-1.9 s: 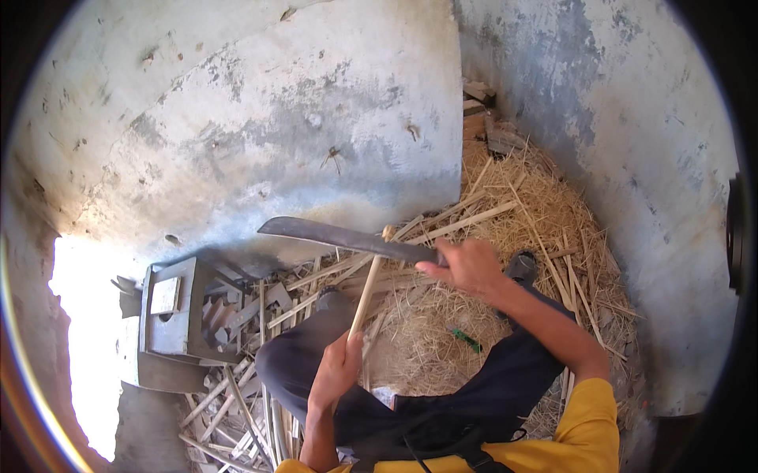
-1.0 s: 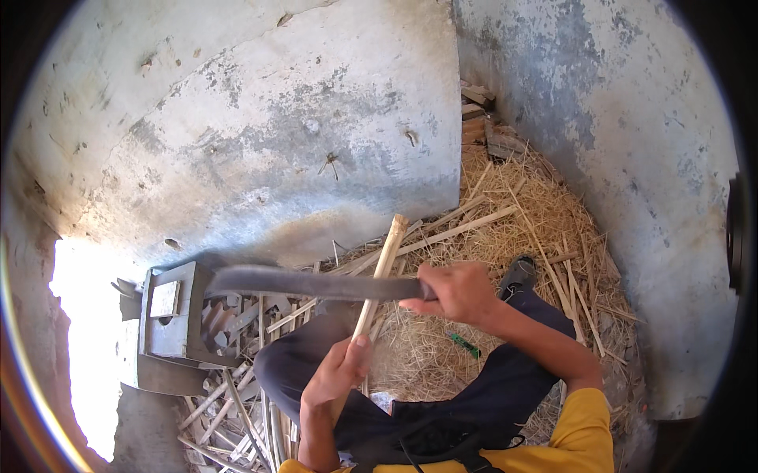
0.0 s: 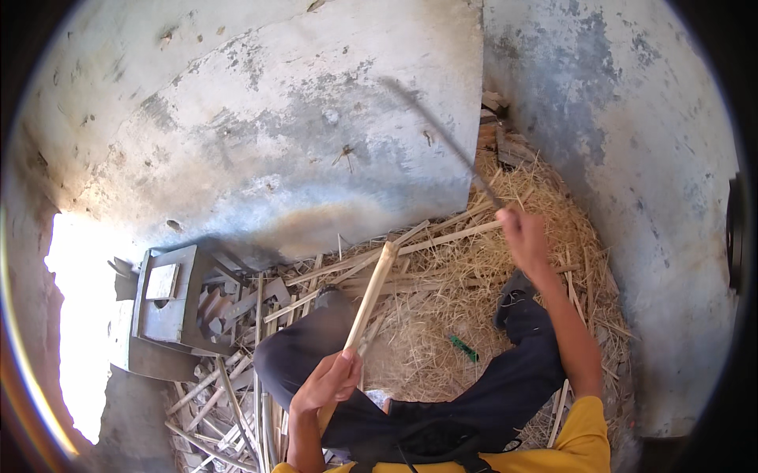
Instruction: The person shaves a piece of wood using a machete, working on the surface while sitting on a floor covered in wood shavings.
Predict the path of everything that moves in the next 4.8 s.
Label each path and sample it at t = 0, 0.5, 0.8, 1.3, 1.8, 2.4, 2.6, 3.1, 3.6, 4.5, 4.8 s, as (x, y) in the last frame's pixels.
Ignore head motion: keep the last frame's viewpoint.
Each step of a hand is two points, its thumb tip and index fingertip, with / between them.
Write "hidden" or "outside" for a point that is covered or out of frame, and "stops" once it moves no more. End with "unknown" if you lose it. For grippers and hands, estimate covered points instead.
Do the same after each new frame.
machete: (459, 154) (346, 291) (347, 287) (370, 240) (351, 255) (341, 298) (368, 238) (376, 231) (358, 255) (440, 162) (449, 146)
pale wooden strip: (354, 337) (374, 324) (368, 327) (367, 332) (360, 323) (370, 325) (366, 334) (365, 330) (367, 321) (375, 335) (384, 341)
left hand: (345, 349)/(351, 376) (370, 340)/(381, 352) (368, 337)/(371, 358) (360, 349)/(365, 370) (364, 333)/(364, 346) (376, 336)/(365, 343) (372, 342)/(364, 346) (373, 338)/(369, 340) (372, 331)/(368, 340) (371, 342)/(382, 359) (384, 346)/(398, 357)
right hand: (500, 214)/(501, 227) (417, 308)/(445, 286) (413, 305)/(439, 286) (422, 273)/(448, 271) (425, 294)/(447, 280) (407, 315)/(434, 297) (423, 281)/(447, 274) (426, 281)/(447, 271) (415, 294)/(440, 279) (465, 232)/(476, 251) (440, 243)/(455, 251)

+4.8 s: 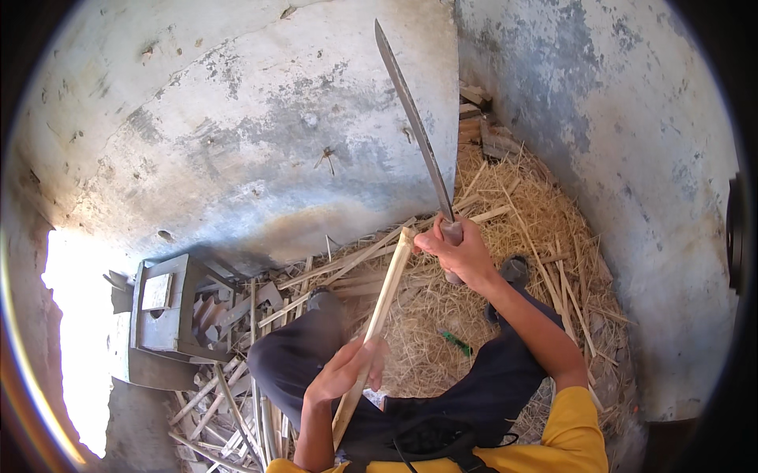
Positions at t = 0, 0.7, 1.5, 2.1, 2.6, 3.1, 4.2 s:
machete: (423, 142) (414, 137) (434, 195) (443, 311) (428, 308) (411, 261) (362, 258)
pale wooden strip: (371, 337) (369, 345) (309, 350) (389, 371) (374, 373) (369, 348) (358, 342)
left hand: (370, 342)/(385, 353) (384, 322)/(398, 319) (322, 352)/(319, 351) (403, 354)/(397, 361) (396, 343)/(399, 344) (380, 305)/(401, 315) (370, 311)/(370, 312)
right hand: (418, 237)/(435, 245) (403, 242)/(428, 242) (463, 248)/(482, 261) (464, 323)/(473, 337) (455, 339)/(467, 346) (456, 299)/(467, 295) (419, 283)/(438, 270)

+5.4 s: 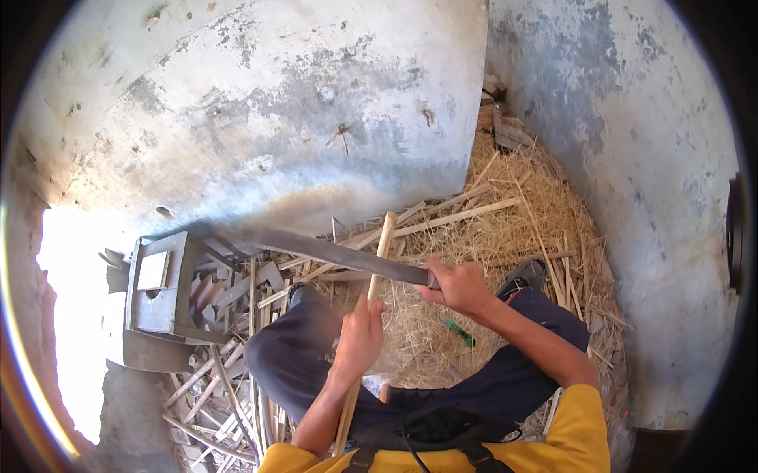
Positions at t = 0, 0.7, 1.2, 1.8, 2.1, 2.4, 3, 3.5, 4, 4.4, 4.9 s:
machete: (353, 259) (413, 189) (353, 270) (346, 275) (349, 278) (346, 278) (356, 257) (351, 269) (357, 246) (357, 262) (361, 251)
pale wooden strip: (365, 331) (359, 338) (368, 341) (369, 344) (369, 348) (368, 346) (366, 343) (364, 345) (365, 346) (364, 352) (367, 353)
left hand: (378, 305)/(378, 310) (373, 316)/(375, 325) (385, 316)/(383, 321) (384, 320)/(382, 327) (383, 325)/(379, 333) (382, 324)/(378, 332) (379, 322)/(373, 328) (379, 323)/(373, 328) (381, 326)/(373, 332) (378, 331)/(372, 334) (380, 335)/(373, 338)
right hand: (417, 284)/(437, 268) (453, 235)/(467, 245) (418, 294)/(439, 276) (413, 297)/(432, 278) (414, 296)/(434, 278) (412, 296)/(431, 279) (413, 292)/(431, 273) (411, 294)/(432, 277) (416, 284)/(437, 270) (412, 296)/(435, 280) (417, 296)/(436, 277)

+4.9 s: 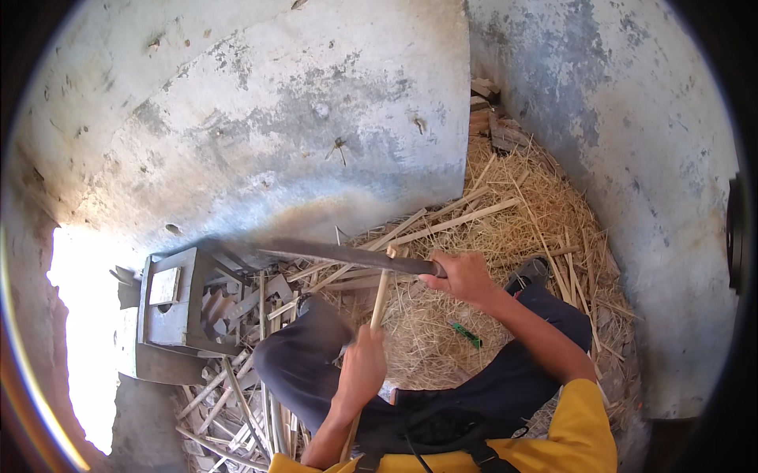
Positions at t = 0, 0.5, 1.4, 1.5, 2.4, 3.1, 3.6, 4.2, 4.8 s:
machete: (358, 257) (350, 279) (398, 201) (392, 197) (344, 291) (413, 167) (392, 187) (452, 239) (463, 312)
pale wooden strip: (368, 354) (366, 354) (363, 352) (363, 352) (371, 348) (371, 350) (378, 353) (380, 367) (331, 333)
left hand: (380, 335)/(373, 339) (381, 336)/(374, 335) (376, 340)/(378, 344) (376, 340)/(379, 344) (383, 334)/(379, 339) (380, 335)/(381, 337) (398, 347)/(383, 345) (397, 354)/(394, 351) (385, 322)/(384, 317)
right hand: (413, 297)/(432, 278) (405, 303)/(429, 286) (442, 248)/(455, 260) (440, 252)/(451, 261) (411, 301)/(432, 283) (458, 237)/(462, 256) (451, 248)/(459, 264) (482, 270)/(487, 289) (466, 319)/(467, 335)

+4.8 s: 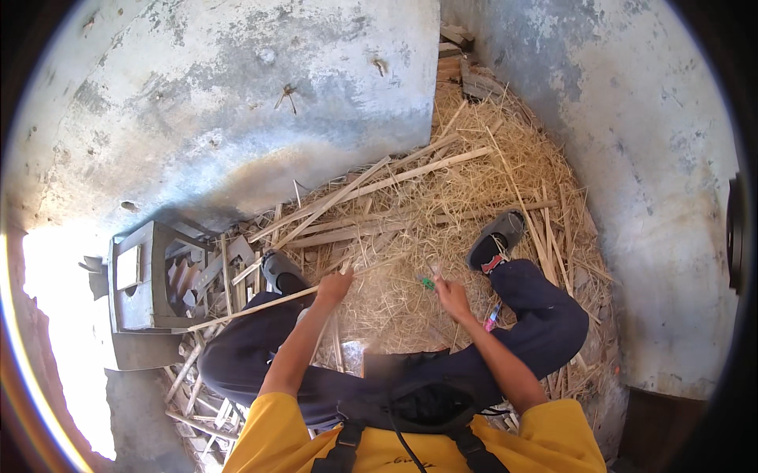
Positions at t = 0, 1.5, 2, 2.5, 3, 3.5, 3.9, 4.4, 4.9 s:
machete: (432, 268) (423, 284) (425, 293) (418, 296) (424, 284) (427, 287) (427, 287) (420, 302) (424, 289)
pale wooden strip: (296, 296) (312, 336) (310, 332) (310, 334) (309, 329) (307, 329) (307, 328) (305, 333) (307, 336)
left hand: (351, 280)/(349, 274) (362, 298)/(361, 299) (363, 297)/(361, 297) (363, 298)/(359, 297) (363, 299)/(359, 298) (364, 293)/(358, 295) (362, 293)/(358, 294) (365, 293)/(359, 295) (364, 301)/(362, 302)
right hand: (436, 276)/(438, 293) (430, 299)/(432, 315) stops

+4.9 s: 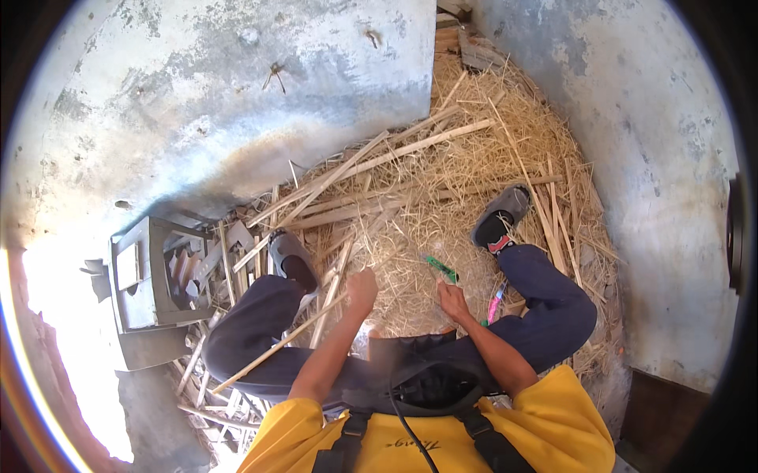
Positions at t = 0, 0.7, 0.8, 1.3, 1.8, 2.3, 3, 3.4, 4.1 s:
machete: (431, 267) (431, 274) (432, 264) (432, 271) (425, 276) (431, 259) (423, 265) (387, 220) (401, 196)
pale wooden strip: (313, 319) (313, 312) (314, 314) (313, 312) (313, 319) (314, 314) (314, 317) (336, 318) (366, 306)
left hand: (370, 281)/(368, 282) (372, 277)/(367, 276) (370, 277)/(365, 277) (371, 278)/(366, 278) (372, 276)/(366, 276) (373, 275)/(366, 276) (372, 277)/(366, 279) (377, 276)/(358, 280) (379, 307)/(364, 304)
right hand: (440, 283)/(442, 300) (440, 283)/(444, 301) (440, 281)/(441, 298) (438, 282)/(441, 300) (435, 283)/(439, 299) (438, 276)/(439, 295) (431, 277)/(440, 292) (427, 259)/(440, 259) (455, 249)/(474, 232)

